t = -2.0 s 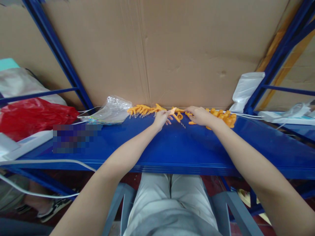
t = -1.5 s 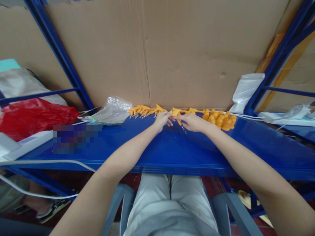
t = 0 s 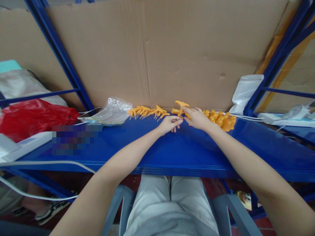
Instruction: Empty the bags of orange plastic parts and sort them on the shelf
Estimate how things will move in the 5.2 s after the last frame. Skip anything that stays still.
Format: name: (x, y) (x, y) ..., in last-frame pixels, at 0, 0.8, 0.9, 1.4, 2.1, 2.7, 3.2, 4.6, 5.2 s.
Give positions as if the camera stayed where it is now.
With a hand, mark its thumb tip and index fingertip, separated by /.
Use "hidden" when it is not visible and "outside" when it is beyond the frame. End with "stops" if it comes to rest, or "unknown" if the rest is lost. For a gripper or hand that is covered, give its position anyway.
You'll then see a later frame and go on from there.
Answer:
orange T-handle corkscrew: (181, 109) (156, 108) stops
orange flared plastic sleeve: hidden hidden hidden (192, 113) (192, 113) (193, 113) (193, 114) (183, 115) (185, 116)
left hand: (183, 121)/(183, 122) (159, 114)/(160, 115) (158, 114)/(160, 114) (157, 114)/(154, 112) (156, 115)/(157, 113) (156, 118)/(159, 114) (158, 118)/(159, 115) (181, 121)/(180, 117) (174, 117)/(174, 115)
right hand: (185, 116)/(180, 107) (192, 113)/(188, 107) (193, 113)/(188, 107) (196, 114)/(192, 111) (198, 121)/(193, 118) (197, 120)/(193, 118) (198, 121)/(192, 119) (178, 114)/(172, 114) (185, 117)/(181, 113)

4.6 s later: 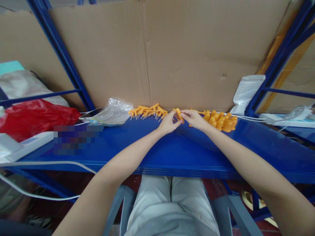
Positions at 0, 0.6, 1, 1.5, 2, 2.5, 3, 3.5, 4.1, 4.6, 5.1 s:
orange T-handle corkscrew: (178, 115) (173, 114) (174, 114) (173, 114) (173, 114) (170, 111) (170, 112) (171, 113) (172, 116) (172, 116) (174, 117)
left hand: (182, 121)/(180, 117) (175, 117)/(175, 115) (176, 116)/(175, 114) (175, 116)/(174, 115) (172, 118)/(172, 116) (170, 114)/(170, 112) (169, 114)/(170, 112) (171, 115)/(171, 115) (171, 115)/(170, 117) (172, 116)/(171, 117) (174, 117)/(173, 118)
right hand: (179, 115)/(173, 114) (186, 118)/(181, 114) (187, 119)/(184, 115) (187, 117)/(184, 113) (186, 121)/(185, 120) (185, 115)/(187, 118) (186, 115)/(187, 117) (186, 118)/(188, 115) (188, 121)/(188, 115) (189, 121)/(185, 117) (192, 120)/(187, 116)

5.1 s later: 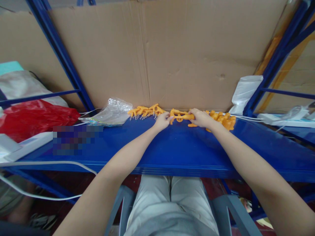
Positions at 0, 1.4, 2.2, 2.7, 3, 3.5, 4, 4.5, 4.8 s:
orange T-handle corkscrew: (173, 117) (169, 115) (169, 115) (170, 116) (172, 118) (174, 119) (178, 117) (185, 111) (183, 111)
orange flared plastic sleeve: (189, 117) (198, 107) (202, 125) (203, 128) (203, 128) hidden hidden hidden hidden
left hand: (173, 117)/(172, 118) (168, 113)/(168, 115) (168, 113)/(168, 116) (168, 114)/(169, 116) (170, 113)/(170, 117) (171, 113)/(171, 118) (175, 117)/(174, 114) (180, 126)/(178, 124) (180, 125)/(178, 124)
right hand: (191, 120)/(186, 116) (195, 110)/(198, 108) (200, 127)/(203, 127) unknown

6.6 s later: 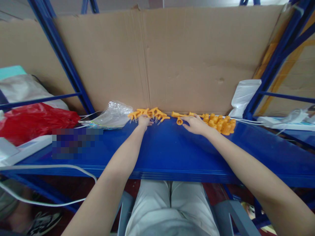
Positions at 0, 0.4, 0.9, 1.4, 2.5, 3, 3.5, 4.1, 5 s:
orange T-handle corkscrew: (193, 128) (193, 128) (193, 128) (193, 128) (193, 128) (193, 128) (193, 128) (193, 128) (181, 115)
left hand: (150, 117)/(148, 114) (153, 123)/(154, 121) (153, 122)/(152, 120) (154, 121)/(154, 118) (151, 123)/(152, 121) (149, 122)/(151, 120) (149, 122)/(152, 121) (153, 117)/(155, 116) (177, 122)/(182, 114)
right hand: (183, 123)/(178, 119) (183, 123)/(178, 120) (183, 124)/(177, 122) (184, 124)/(178, 122) (191, 117)/(188, 117) (188, 118)/(186, 117) (189, 117)/(187, 117) (189, 129)/(188, 129) (184, 118)/(181, 115)

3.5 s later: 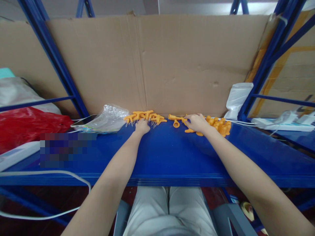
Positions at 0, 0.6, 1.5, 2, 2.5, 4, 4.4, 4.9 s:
orange T-handle corkscrew: (190, 130) (190, 131) (177, 118) (170, 116) (168, 114) (170, 116) (173, 116) (172, 118)
orange flared plastic sleeve: (186, 122) (186, 122) (184, 119) (181, 119) (181, 117) (181, 121) (183, 120) (182, 120)
left hand: (146, 125)/(148, 124) (150, 120)/(152, 119) (174, 125)/(179, 117) (166, 118)/(169, 115) (167, 116)/(167, 114) (169, 117)/(169, 115) (173, 117)/(172, 117) (175, 113)/(171, 119)
right hand: (185, 120)/(183, 120) (186, 132)/(185, 131) (180, 120)/(178, 117) (182, 114)/(180, 113) (183, 113)/(183, 117) (175, 125)/(181, 127) (182, 121)/(183, 123) (184, 119)/(184, 119)

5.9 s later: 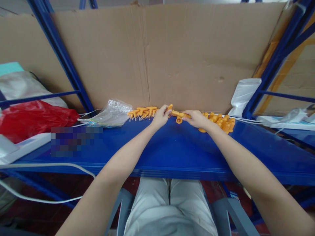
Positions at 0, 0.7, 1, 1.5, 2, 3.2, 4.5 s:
orange T-handle corkscrew: (171, 110) (169, 111) (169, 112) (170, 112) (171, 113) (168, 112) (181, 110)
orange flared plastic sleeve: (184, 115) (183, 114) (183, 115) (183, 115) (184, 115) (201, 121) hidden
left hand: (171, 110)/(170, 111) (168, 109)/(169, 111) (169, 111)/(169, 112) (170, 110)/(171, 112) (172, 111)/(172, 113) (168, 109)/(167, 111) (180, 118)/(178, 122)
right hand: (182, 118)/(180, 116) (182, 116)/(181, 113) (183, 117)/(181, 114) (181, 117)/(181, 114) (184, 117)/(182, 115) (201, 119)/(197, 118) (182, 116)/(176, 112)

